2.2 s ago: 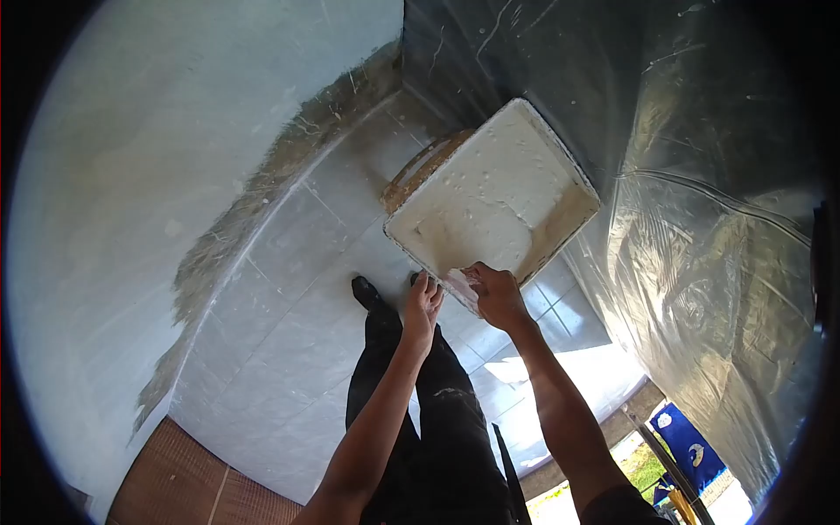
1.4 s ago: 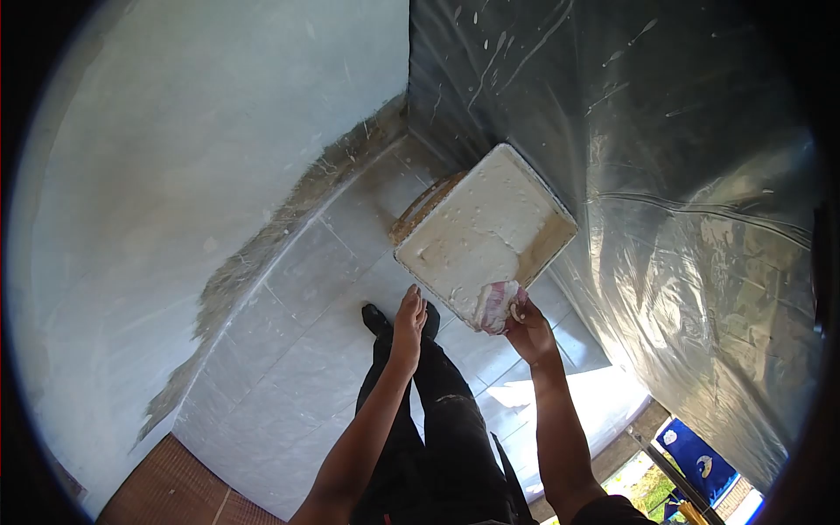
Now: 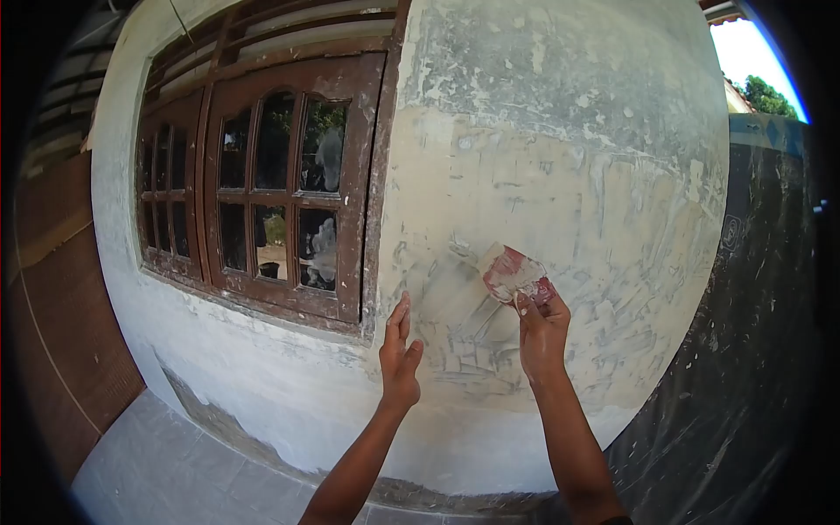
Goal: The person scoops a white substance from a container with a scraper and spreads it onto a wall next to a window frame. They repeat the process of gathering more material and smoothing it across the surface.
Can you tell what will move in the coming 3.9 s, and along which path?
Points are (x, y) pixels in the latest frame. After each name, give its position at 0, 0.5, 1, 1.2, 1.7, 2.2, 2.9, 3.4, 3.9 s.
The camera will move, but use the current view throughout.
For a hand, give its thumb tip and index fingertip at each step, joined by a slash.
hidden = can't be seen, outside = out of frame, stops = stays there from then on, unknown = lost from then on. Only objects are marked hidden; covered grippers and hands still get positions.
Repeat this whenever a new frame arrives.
red plastic scraper: (513, 274) (403, 201) (418, 192) (409, 186) (405, 187) (404, 190) (416, 254) (418, 260) (413, 224)
left hand: (420, 338)/(403, 298) (395, 287)/(377, 249) (403, 296)/(387, 261) stops
right hand: (517, 294)/(516, 274) (427, 211)/(392, 197) (435, 207)/(408, 199) (423, 202)/(399, 192) (419, 204)/(396, 192) (414, 211)/(391, 194) (425, 269)/(401, 253) (431, 282)/(403, 261) (426, 244)/(401, 220)

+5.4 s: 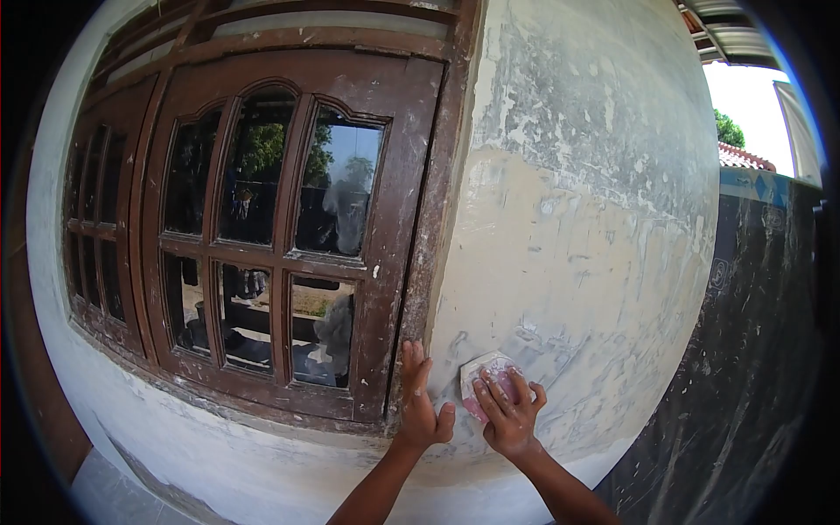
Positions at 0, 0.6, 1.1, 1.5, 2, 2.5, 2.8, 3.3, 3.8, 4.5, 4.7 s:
red plastic scraper: (490, 385) (473, 361) (477, 265) (481, 383) (480, 310) (512, 277) (499, 345) (470, 325) (477, 317) (479, 326) (473, 322)
right hand: (493, 404)/(477, 383) (475, 386)/(456, 364) (479, 300)/(458, 257) (481, 410)/(464, 388) (480, 335)/(459, 312) (514, 310)/(495, 275) (497, 368)/(478, 348) (476, 352)/(455, 345) (483, 343)/(460, 339) (498, 341)/(499, 329) (490, 332)/(489, 310)

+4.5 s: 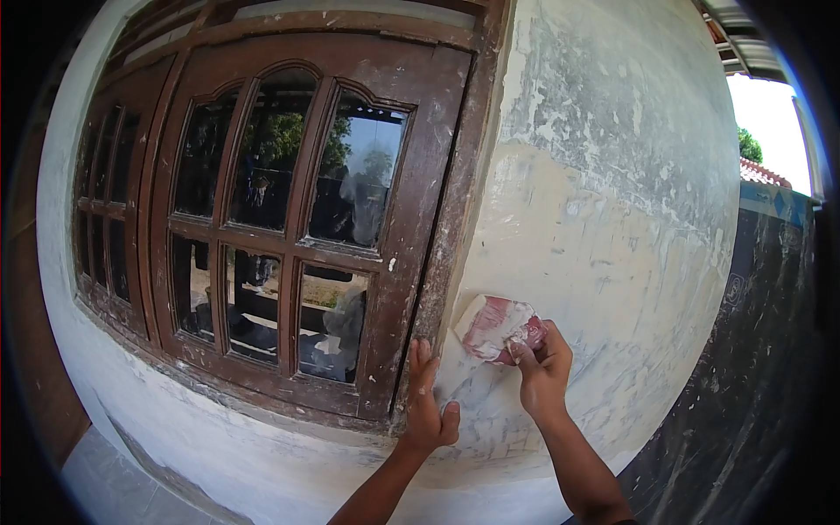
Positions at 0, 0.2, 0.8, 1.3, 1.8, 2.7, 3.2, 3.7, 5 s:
red plastic scraper: (496, 328) (490, 323) (496, 318) (495, 317) (498, 320) (497, 318) (496, 322) (524, 330) (553, 359)
right hand: (514, 344)/(516, 332) (507, 335)/(507, 312) (513, 327)/(511, 305) (509, 326)/(511, 304) (514, 328)/(514, 310) (517, 326)/(516, 309) (513, 330)/(514, 312) (537, 337)/(539, 323) (563, 367)/(564, 355)

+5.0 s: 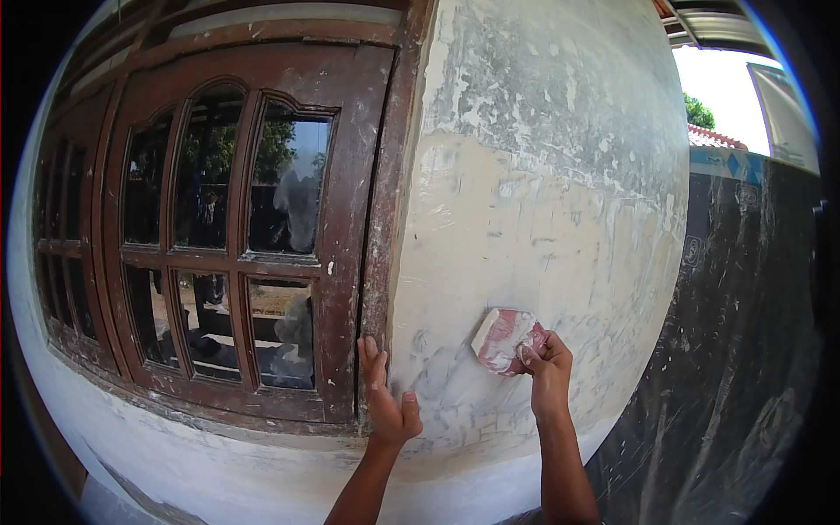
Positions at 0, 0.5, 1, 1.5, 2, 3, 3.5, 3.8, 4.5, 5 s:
red plastic scraper: (507, 341) (516, 348) (458, 306) (461, 283) (499, 278) (502, 247) (466, 205) (545, 210) (477, 179) (458, 172)
right hand: (518, 348)/(517, 335) (528, 351)/(527, 340) (479, 311)/(479, 300) (483, 291)/(484, 275) (517, 285)/(516, 269) (519, 245)/(519, 239) (491, 208)/(492, 199) (559, 213)/(558, 204) (508, 181)/(505, 176) (487, 170)/(486, 168)

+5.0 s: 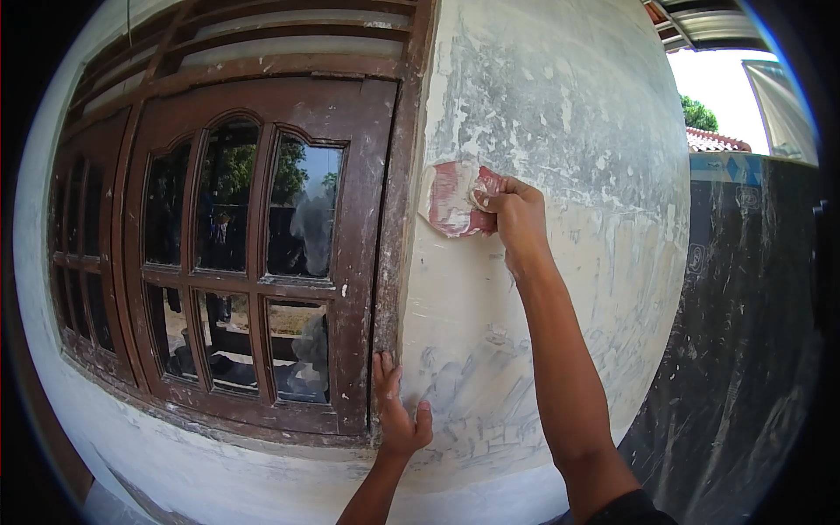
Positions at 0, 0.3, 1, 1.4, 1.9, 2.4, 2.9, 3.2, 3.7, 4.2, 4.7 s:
red plastic scraper: (459, 199) (545, 216) (480, 207) (564, 260) (570, 241) (526, 275) (492, 279) (513, 285) (518, 317) (547, 326) (587, 341)
left hand: (422, 400)/(397, 367) (423, 401)/(397, 368) (424, 400)/(396, 367) (425, 400)/(398, 366) (425, 400)/(397, 365) (426, 400)/(397, 366) (426, 400)/(397, 365) (426, 400)/(396, 365) (424, 402)/(396, 367) (426, 402)/(395, 368) (441, 418)/(407, 383)
right hand: (487, 196)/(485, 194) (555, 214)/(553, 212) (507, 208)/(506, 207) (570, 258)/(570, 256) (576, 239)/(575, 238) (539, 273)/(540, 270) (509, 282)/(511, 277) (530, 290)/(531, 285) (531, 321)/(535, 320) (552, 331)/(554, 322) (596, 344)/(598, 342)

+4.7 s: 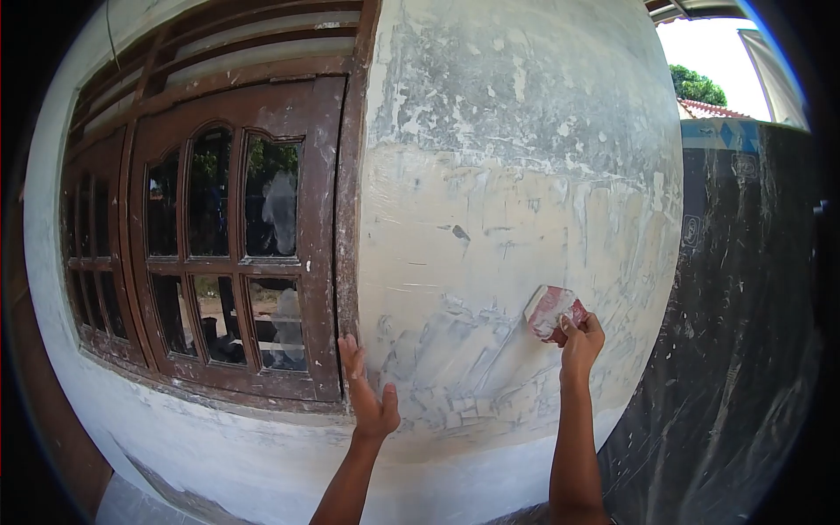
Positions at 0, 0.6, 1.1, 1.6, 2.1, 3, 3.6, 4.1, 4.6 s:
red plastic scraper: (554, 314) (618, 510) outside outside outside outside outside outside outside
left hand: (393, 383)/(362, 349) outside/(572, 516) outside outside outside outside outside outside outside
right hand: (563, 317)/(565, 315) (624, 516)/(622, 507) outside outside outside outside outside outside outside

